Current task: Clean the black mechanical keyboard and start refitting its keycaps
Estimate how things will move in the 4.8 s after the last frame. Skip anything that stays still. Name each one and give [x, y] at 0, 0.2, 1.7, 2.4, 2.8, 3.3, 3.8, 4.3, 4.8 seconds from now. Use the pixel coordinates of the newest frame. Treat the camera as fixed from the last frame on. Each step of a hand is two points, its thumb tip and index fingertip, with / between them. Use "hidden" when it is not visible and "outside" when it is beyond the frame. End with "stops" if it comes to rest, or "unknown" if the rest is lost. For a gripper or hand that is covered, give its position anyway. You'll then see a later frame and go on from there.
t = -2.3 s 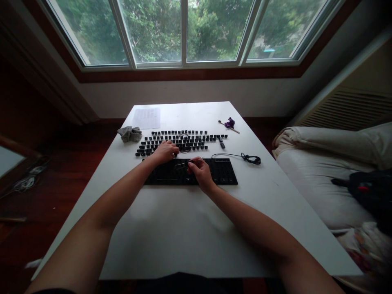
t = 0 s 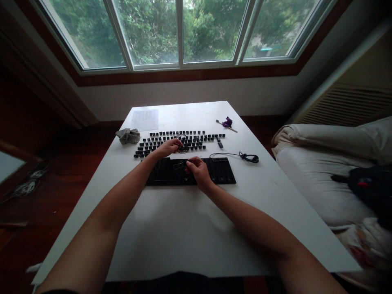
small black keycap: [179, 146] [179, 148] [177, 152] stops
left hand: [178, 149]/[182, 147] [177, 150]/[182, 148] [175, 155]/[178, 152] [159, 158]/[161, 157] [162, 158]/[162, 158] [163, 158]/[165, 156] [164, 156]/[166, 154] [165, 153]/[167, 151] [178, 189]/[182, 173]

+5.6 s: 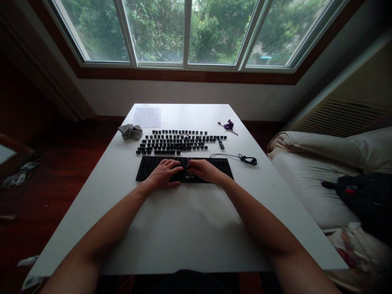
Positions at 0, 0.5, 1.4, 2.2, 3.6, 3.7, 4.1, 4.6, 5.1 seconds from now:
small black keycap: hidden [185, 175] [184, 173] [184, 167] [181, 168] [181, 168] [182, 166] [177, 163] [177, 164]
left hand: [180, 183]/[184, 169] [177, 180]/[182, 167] [178, 177]/[182, 165] [182, 172]/[182, 165] [180, 170]/[181, 168] [180, 170]/[182, 167] [179, 168]/[181, 163] [177, 165]/[178, 160] [178, 167]/[177, 162]
right hand: [188, 171]/[188, 171] [189, 172]/[188, 171] [187, 167]/[188, 168] [193, 161]/[192, 163] [191, 164]/[188, 163] [191, 164]/[187, 163] [190, 165]/[187, 164] [190, 165]/[187, 164] [192, 162]/[191, 161]

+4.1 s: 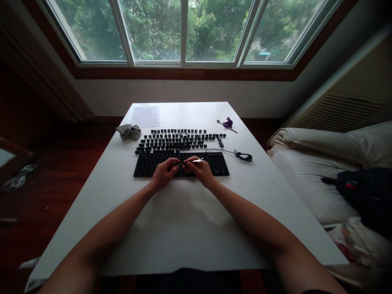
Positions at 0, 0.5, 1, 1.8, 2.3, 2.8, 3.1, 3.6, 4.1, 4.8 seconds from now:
wire keycap puller: [192, 162] [193, 161] [191, 161] [193, 165] [194, 166] [195, 166] [196, 165] [195, 165] [200, 154] [192, 159]
small black keycap: [180, 165] [175, 162] [175, 163] [182, 147] [186, 148] stops
left hand: [177, 167]/[180, 163] [175, 165]/[176, 159] [177, 166]/[176, 161] [181, 149]/[184, 145] [185, 151]/[189, 149] [185, 152]/[188, 151] [185, 152]/[189, 150] [185, 150]/[189, 148] [186, 174]/[187, 165] [179, 181]/[185, 169]
right hand: [188, 164]/[186, 163] [188, 164]/[186, 163] [191, 161]/[189, 160] [189, 165]/[189, 166] [190, 167]/[190, 168] [190, 167]/[190, 168] [190, 166]/[191, 168] [190, 166]/[191, 167] [197, 160]/[196, 155] [190, 164]/[189, 166]

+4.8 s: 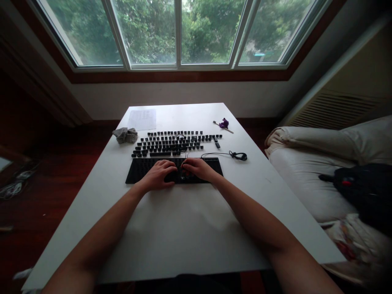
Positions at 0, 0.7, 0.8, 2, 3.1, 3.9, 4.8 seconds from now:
wire keycap puller: [185, 161] [183, 169] [183, 169] [188, 159] stops
small black keycap: [183, 179] [183, 179] [183, 179] [177, 168] stops
left hand: [173, 184]/[179, 171] [174, 184]/[177, 171] [174, 184]/[177, 172] [176, 172]/[175, 168] [174, 170]/[175, 168] [174, 168]/[173, 165] [173, 172]/[177, 164]
right hand: [183, 166]/[182, 168] [183, 176]/[180, 175] [183, 176]/[180, 175] [187, 162]/[183, 160] [182, 166]/[179, 163] [182, 165]/[180, 163] [184, 162]/[183, 161]

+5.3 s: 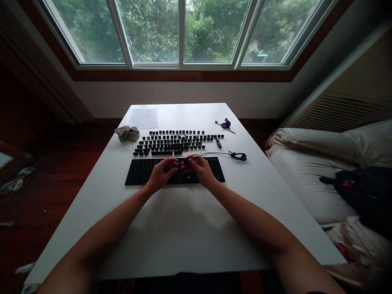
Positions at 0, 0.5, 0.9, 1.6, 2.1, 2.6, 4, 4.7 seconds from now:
wire keycap puller: [190, 158] [189, 160] [190, 159] [189, 160] [189, 164] [187, 174] [189, 172] [204, 149]
small black keycap: [178, 164] [179, 165] [178, 165] [173, 163] [171, 159] [188, 149] stops
left hand: [177, 169]/[177, 161] [176, 168]/[179, 165] [175, 167]/[178, 164] [174, 167]/[173, 157] [170, 163]/[173, 158] [184, 153]/[189, 152] [188, 153]/[192, 151] [189, 153]/[192, 151]
right hand: [189, 160]/[187, 159] [186, 164]/[183, 162] [187, 163]/[185, 161] [189, 161]/[187, 160] [185, 169]/[183, 167] [181, 181]/[179, 179] [184, 179]/[182, 178] [202, 151]/[198, 152]

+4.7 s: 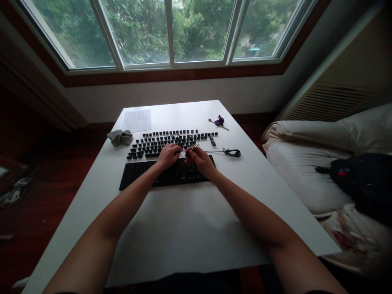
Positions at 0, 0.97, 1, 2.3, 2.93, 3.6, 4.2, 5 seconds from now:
wire keycap puller: [191, 149] [180, 168] [180, 168] [189, 152] [187, 156] [187, 155] [200, 156] [206, 164]
small black keycap: hidden [180, 177] [180, 177] [177, 160] [177, 161] [176, 160] [178, 150] [186, 148]
left hand: [179, 154]/[182, 151] [177, 170]/[181, 166] [177, 171]/[181, 166] [177, 165]/[177, 160] [175, 162]/[176, 160] [172, 161]/[178, 158] [178, 154]/[181, 150] [183, 151]/[185, 149]
right hand: [189, 152]/[187, 153] [183, 176]/[181, 175] [183, 176]/[182, 175] [188, 154]/[187, 153] [184, 159]/[184, 158] [185, 157]/[186, 155] [203, 153]/[203, 154] [210, 161]/[209, 162]

